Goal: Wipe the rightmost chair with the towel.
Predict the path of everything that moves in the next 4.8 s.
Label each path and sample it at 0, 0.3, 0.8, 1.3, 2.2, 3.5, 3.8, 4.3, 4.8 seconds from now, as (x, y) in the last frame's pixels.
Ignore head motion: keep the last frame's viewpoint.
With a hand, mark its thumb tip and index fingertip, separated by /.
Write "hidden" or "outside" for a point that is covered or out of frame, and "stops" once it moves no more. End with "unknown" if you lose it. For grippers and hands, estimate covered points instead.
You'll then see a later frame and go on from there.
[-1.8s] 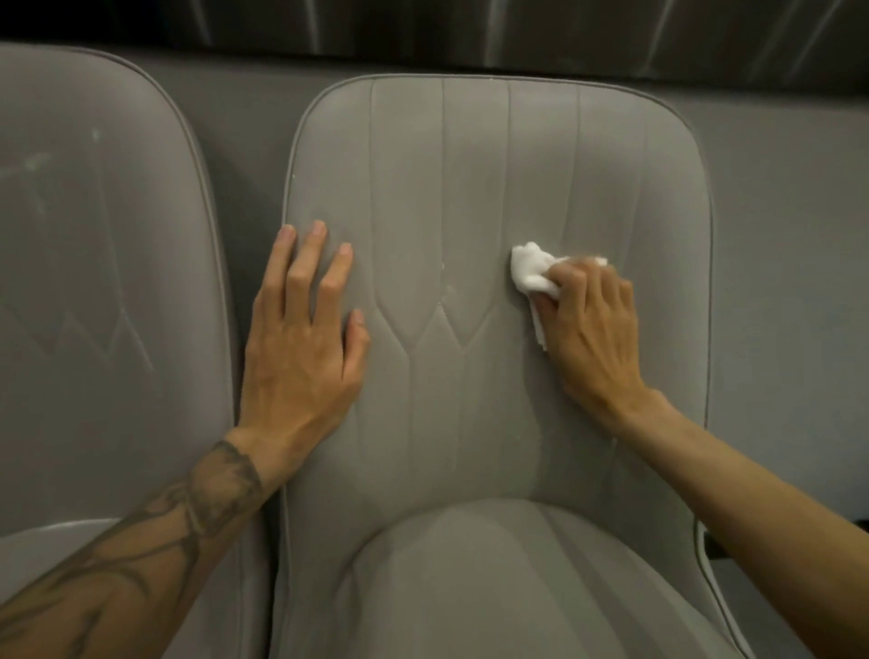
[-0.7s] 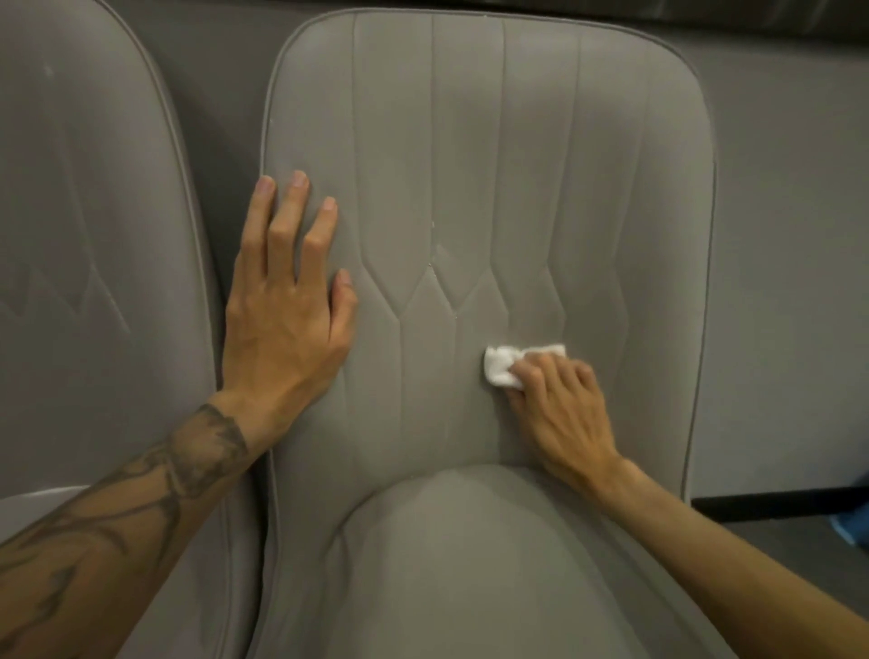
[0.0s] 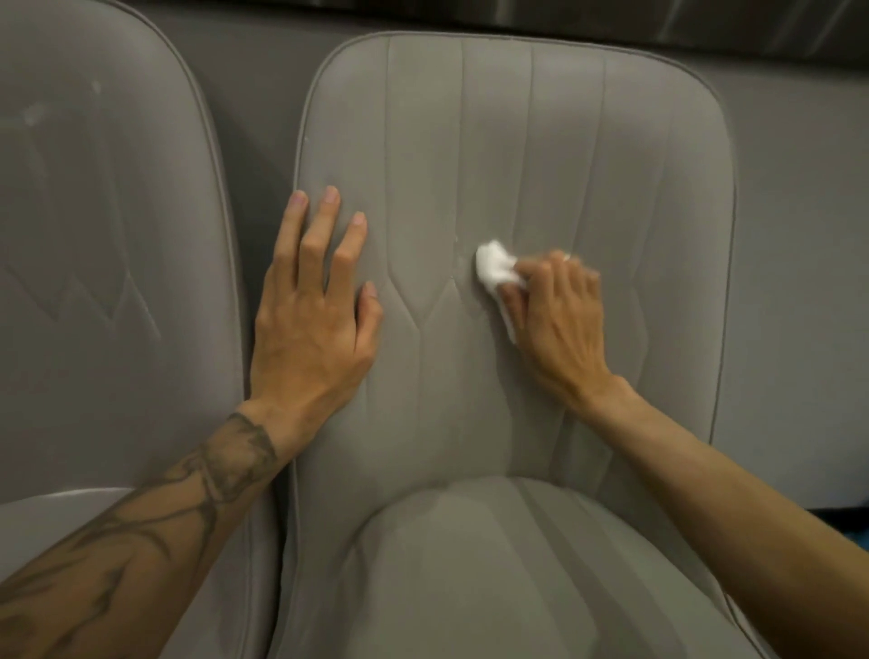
small white towel: (501, 272) (424, 242) (417, 278) (413, 268) (369, 191) (365, 381) (358, 209) (313, 161) (418, 321)
left hand: (358, 279)/(346, 209) (351, 279)/(347, 209) (337, 279)/(346, 207) (334, 277)/(345, 210) (328, 275)/(314, 204) (320, 274)/(320, 209) (319, 275)/(318, 212) (308, 391)/(277, 329) (341, 406)/(271, 343)
right hand: (507, 277)/(520, 271) (430, 252)/(441, 249) (420, 287)/(431, 279) (425, 272)/(437, 266) (384, 190)/(401, 186) (365, 384)/(370, 370) (375, 215)/(384, 215) (324, 168)/(345, 169) (426, 330)/(432, 321)

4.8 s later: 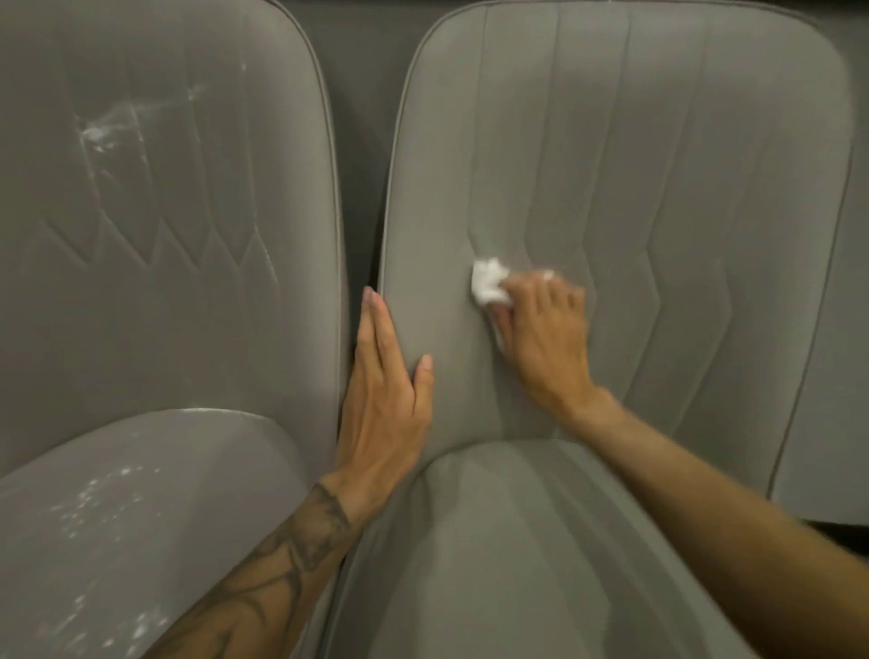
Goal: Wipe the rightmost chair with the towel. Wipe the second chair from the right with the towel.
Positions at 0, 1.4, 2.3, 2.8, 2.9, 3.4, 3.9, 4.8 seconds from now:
small white towel: (494, 284) (246, 554) (184, 563) (125, 587) (196, 566) (155, 591) (201, 522) (165, 539)
left hand: (421, 354)/(367, 293) (131, 537)/(165, 508) outside outside outside outside outside outside
right hand: (501, 293)/(507, 284) (245, 532)/(270, 540) (172, 575)/(208, 560) (112, 597)/(151, 585) (181, 566)/(226, 557) (142, 595)/(182, 589) (187, 521)/(213, 534) (144, 572)/(187, 536)

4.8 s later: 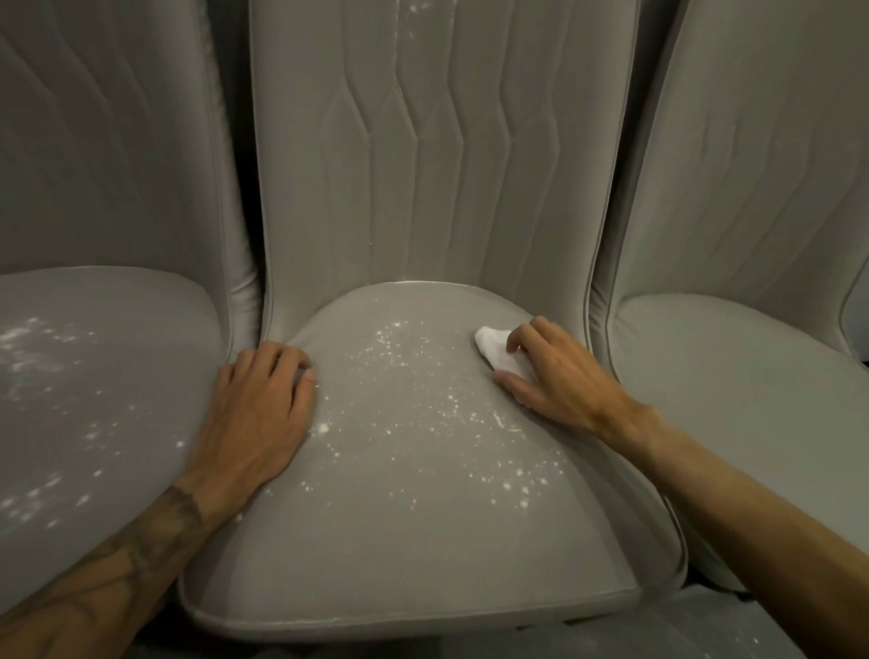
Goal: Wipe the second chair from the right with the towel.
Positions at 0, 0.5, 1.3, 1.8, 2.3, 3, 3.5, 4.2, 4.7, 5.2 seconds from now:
small white towel: (501, 351) (469, 372) (481, 332) (487, 351) (490, 350) (462, 349) (448, 327) (473, 368) (444, 441) (418, 483)
right hand: (500, 371)/(513, 349) (465, 369)/(478, 374) (479, 320)/(492, 334) (484, 343)/(503, 360) (491, 341)/(511, 358) (461, 344)/(479, 360) (447, 323)/(461, 336) (474, 362)/(476, 376) (441, 437)/(443, 443) (413, 491)/(414, 485)

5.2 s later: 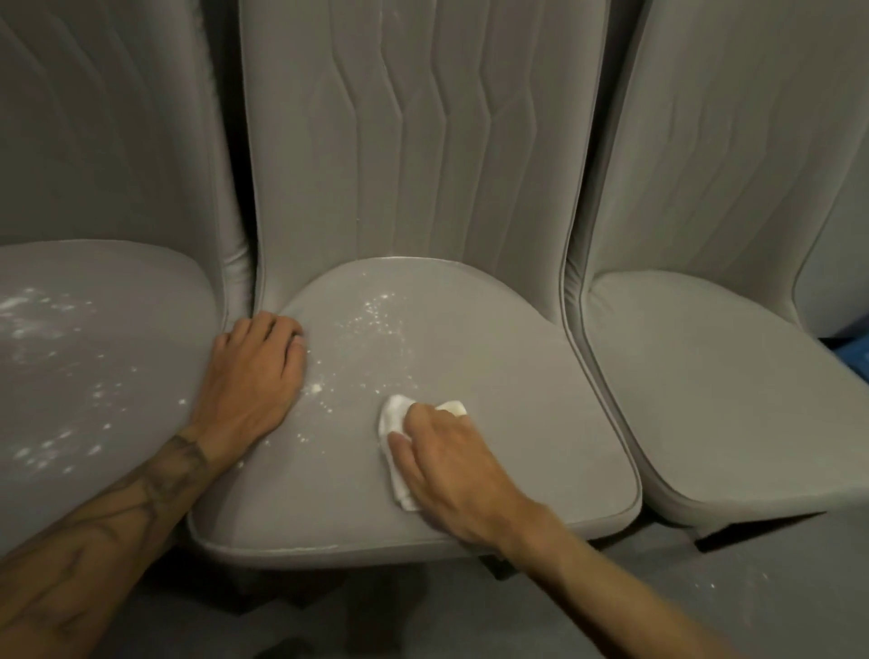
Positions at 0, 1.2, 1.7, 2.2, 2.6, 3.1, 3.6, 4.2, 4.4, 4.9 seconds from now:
small white towel: (403, 433) (401, 317) (352, 316) (336, 312) (323, 291) (280, 339) (243, 413) (250, 396) (225, 464) (262, 414)
left hand: (292, 340)/(292, 345) (263, 356)/(266, 367) (265, 360)/(263, 364) (262, 359)/(266, 364) (263, 357)/(266, 362) (248, 356)/(258, 360) (216, 389)/(221, 369) (196, 364)/(211, 370) (197, 362)/(209, 372) (202, 360)/(208, 370)
right hand: (398, 437)/(400, 437) (395, 310)/(405, 320) (348, 312)/(357, 317) (332, 309)/(348, 319) (313, 287)/(324, 296) (272, 334)/(291, 342) (228, 415)/(253, 415) (235, 389)/(260, 393) (206, 466)/(237, 461) (256, 408)/(275, 407)

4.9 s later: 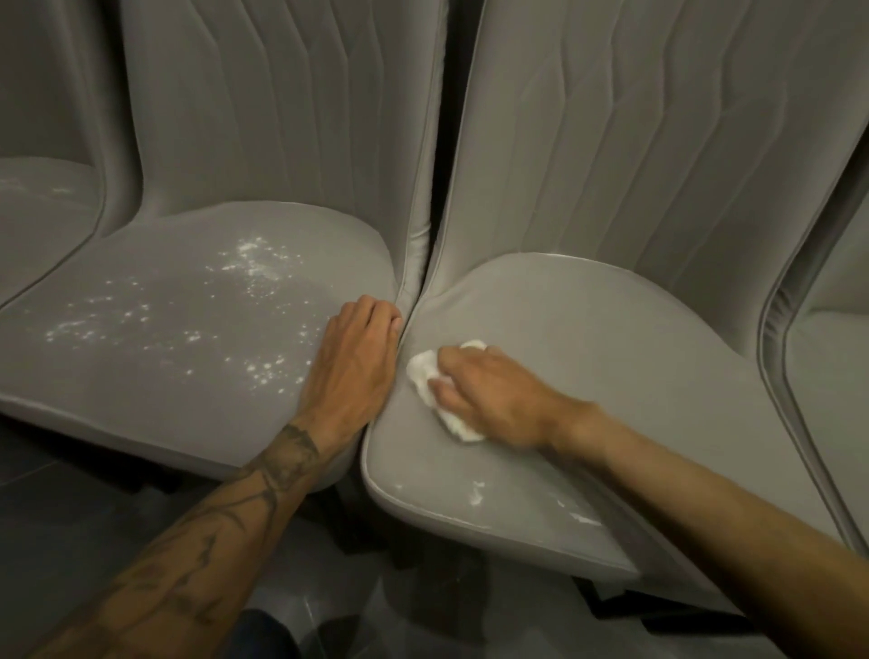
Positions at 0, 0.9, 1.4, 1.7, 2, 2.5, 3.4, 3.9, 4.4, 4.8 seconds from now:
small white towel: (434, 382) (494, 384) (553, 440) (540, 476) (460, 480) (367, 473) (407, 470) (624, 513) (531, 412) (650, 305)
left hand: (390, 321)/(391, 331) (404, 339)/(394, 334) (402, 338)/(393, 332) (401, 340)/(394, 334) (399, 342)/(393, 336) (394, 337)/(394, 335) (386, 342)/(394, 333) (386, 342)/(394, 334) (404, 338)/(393, 337) (411, 330)/(399, 330)
right hand: (432, 375)/(445, 378) (490, 376)/(507, 388) (557, 431)/(562, 444) (546, 473)/(555, 482) (461, 474)/(472, 476) (354, 472)/(370, 464) (390, 478)/(420, 467) (619, 521)/(632, 531) (530, 412)/(541, 405) (657, 290)/(673, 306)

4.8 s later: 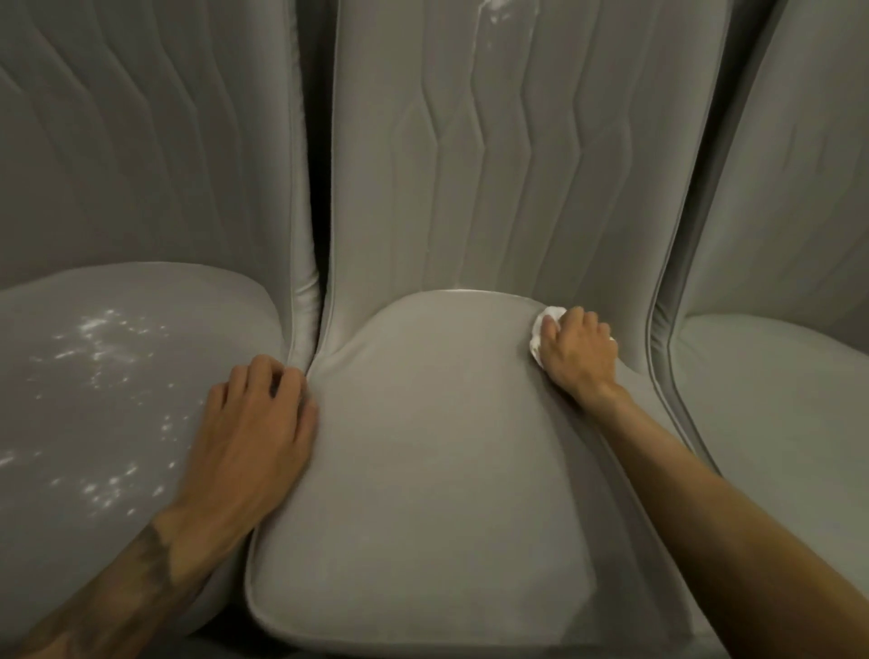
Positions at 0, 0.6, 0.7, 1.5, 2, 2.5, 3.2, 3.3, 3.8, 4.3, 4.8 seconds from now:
small white towel: (549, 333) (516, 307) (520, 307) (461, 298) (423, 301) (399, 311) (400, 305) (378, 321) (482, 347) (487, 355) (471, 304)
left hand: (301, 400)/(288, 401) (354, 337)/(339, 337) (364, 335)/(352, 330) (373, 339)/(359, 330) (370, 340)/(358, 331) (365, 338)/(358, 336) (360, 339)/(356, 330) (354, 341)/(354, 325) (365, 344)/(361, 328) (365, 344)/(362, 327) (370, 339)/(362, 331)
right hand: (551, 319)/(569, 331) (517, 304)/(529, 305) (524, 306)/(536, 308) (464, 292)/(465, 297) (428, 297)/(430, 306) (405, 306)/(403, 312) (405, 305)/(401, 305) (381, 323)/(377, 325) (479, 353)/(474, 361) (486, 368)/(480, 345) (471, 306)/(467, 317)

